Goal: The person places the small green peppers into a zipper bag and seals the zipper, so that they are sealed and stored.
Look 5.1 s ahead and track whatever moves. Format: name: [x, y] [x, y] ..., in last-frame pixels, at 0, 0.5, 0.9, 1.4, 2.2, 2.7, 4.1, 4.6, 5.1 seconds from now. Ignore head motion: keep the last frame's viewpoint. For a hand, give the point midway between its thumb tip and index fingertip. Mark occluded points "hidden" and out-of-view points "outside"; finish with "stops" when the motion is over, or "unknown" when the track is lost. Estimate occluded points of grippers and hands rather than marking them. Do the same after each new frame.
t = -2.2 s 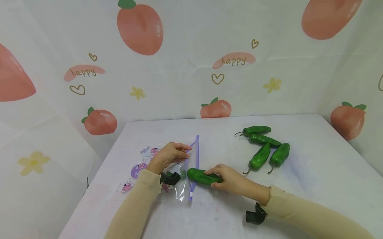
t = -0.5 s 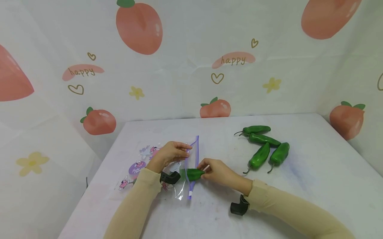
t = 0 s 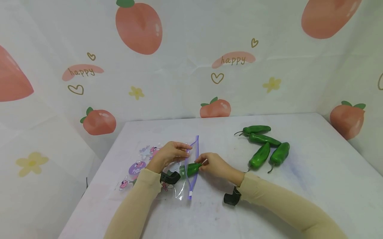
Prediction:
right hand: [197, 168] [194, 162] [193, 161] [193, 161] [200, 151] [218, 136] [265, 140] [270, 149] [275, 152]

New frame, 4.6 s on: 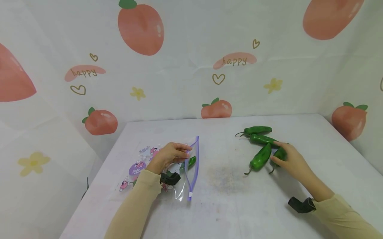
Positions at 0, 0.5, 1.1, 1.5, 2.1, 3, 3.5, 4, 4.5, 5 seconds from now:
green pepper: [279, 155] [279, 155] [279, 155] [278, 155] [281, 154] [285, 157] [286, 156] [285, 156] [287, 153] [287, 148]
right hand: [271, 150] [276, 153] [276, 151] [275, 151] [281, 152] [286, 156] [285, 155] [286, 154] [290, 153] [290, 149]

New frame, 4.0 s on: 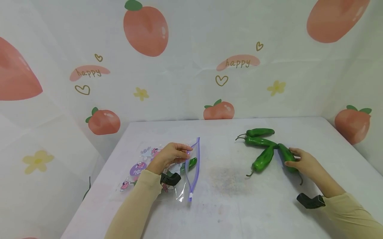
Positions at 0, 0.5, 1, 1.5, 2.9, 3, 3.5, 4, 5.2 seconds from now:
green pepper: [288, 158] [290, 155] [290, 151] [285, 145] [256, 144] [253, 145] [243, 151] [234, 159] [218, 176]
right hand: [289, 157] [292, 156] [293, 151] [287, 145] [258, 148] [255, 149] [244, 154] [236, 161] [218, 179]

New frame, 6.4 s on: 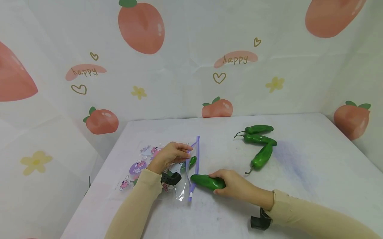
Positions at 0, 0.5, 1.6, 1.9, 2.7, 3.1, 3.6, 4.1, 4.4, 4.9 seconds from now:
green pepper: [208, 182] [205, 181] [196, 174] [194, 173] [189, 170] [188, 168] stops
right hand: [211, 186] [208, 185] [204, 176] [203, 174] [195, 168] [192, 166] [191, 164] [190, 164] [190, 164] [192, 161]

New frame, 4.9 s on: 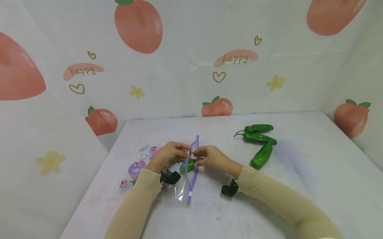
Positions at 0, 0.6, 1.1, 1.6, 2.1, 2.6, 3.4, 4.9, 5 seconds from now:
green pepper: [262, 155] [262, 155] [262, 155] [262, 155] [262, 155] [261, 156] [258, 155] [256, 149] [255, 149]
right hand: [191, 161] [205, 148] [231, 132] [251, 132] [256, 143] [259, 153] [260, 156] [259, 152] [258, 152]

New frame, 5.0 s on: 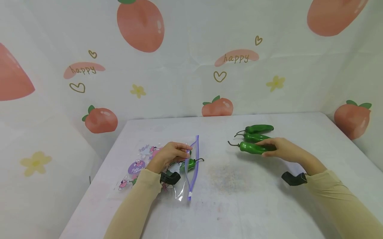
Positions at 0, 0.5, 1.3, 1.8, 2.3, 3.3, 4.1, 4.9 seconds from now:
green pepper: [256, 149] [251, 146] [243, 147] [235, 154] [229, 163] [219, 166] [213, 165] [206, 168]
right hand: [259, 152] [255, 150] [246, 150] [239, 157] [231, 166] [220, 168] [214, 167] [209, 171]

